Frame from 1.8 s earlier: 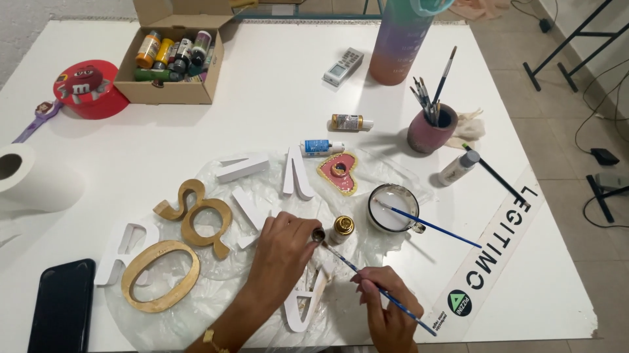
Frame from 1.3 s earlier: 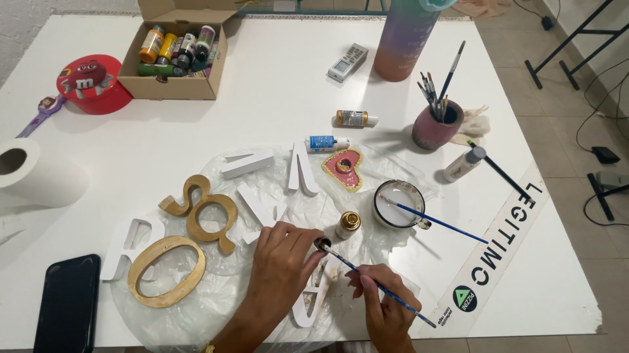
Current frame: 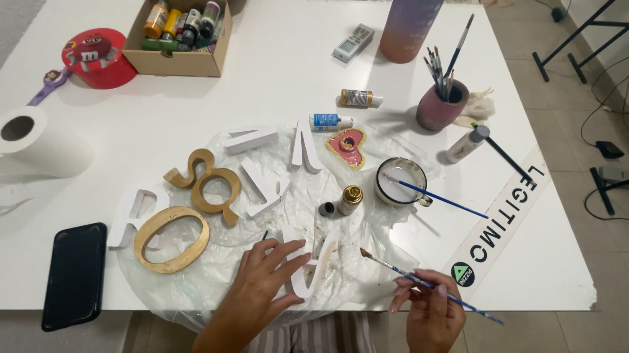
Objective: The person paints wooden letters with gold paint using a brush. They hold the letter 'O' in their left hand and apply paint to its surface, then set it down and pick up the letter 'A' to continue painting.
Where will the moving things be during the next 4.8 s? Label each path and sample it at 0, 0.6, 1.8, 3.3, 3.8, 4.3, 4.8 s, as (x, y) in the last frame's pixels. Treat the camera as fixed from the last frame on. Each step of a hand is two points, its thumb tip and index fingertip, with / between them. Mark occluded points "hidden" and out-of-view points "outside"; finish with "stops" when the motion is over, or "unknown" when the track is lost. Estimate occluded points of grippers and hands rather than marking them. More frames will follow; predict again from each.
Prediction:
blue paint-stained flat paintbrush: (430, 286) (404, 289) (404, 266) (401, 278) (397, 293) (392, 313) (387, 324)
white wooden letter A: (309, 263) (304, 278) (304, 279) (303, 279) (305, 275) (304, 273) (302, 268)
left hand: (300, 302)/(308, 259) (303, 327)/(296, 271) (295, 330)/(294, 276) (298, 326)/(294, 273) (302, 325)/(295, 273) (303, 322)/(294, 271) (304, 317)/(292, 267)
right hand: (440, 286)/(416, 275) (390, 286)/(377, 284) (385, 257)/(364, 252) (364, 270)/(349, 267) (360, 284)/(345, 282) (350, 301)/(337, 302) (344, 308)/(332, 312)

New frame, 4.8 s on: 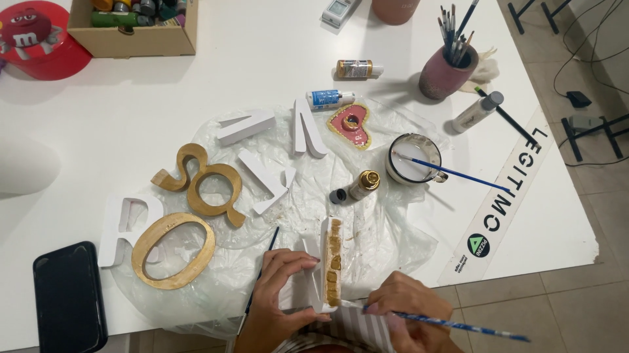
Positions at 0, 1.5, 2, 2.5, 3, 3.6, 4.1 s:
blue paint-stained flat paintbrush: (434, 321) (428, 274) (430, 271) (428, 256) (426, 242) (434, 231) (439, 223)
right hand: (387, 309)/(371, 312) (394, 270)/(378, 270) (396, 264)/(380, 263) (392, 251)/(378, 250) (395, 240)/(379, 238) (403, 228)/(386, 228) (406, 219)/(389, 218)

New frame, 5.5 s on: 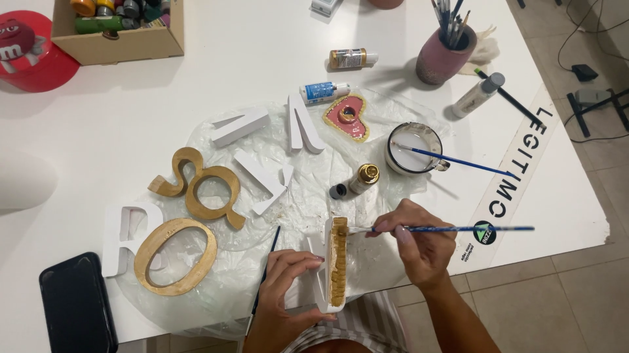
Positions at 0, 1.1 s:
blue paint-stained flat paintbrush: (435, 229) (419, 305)
right hand: (395, 226)/(379, 224) (381, 273)/(369, 280)

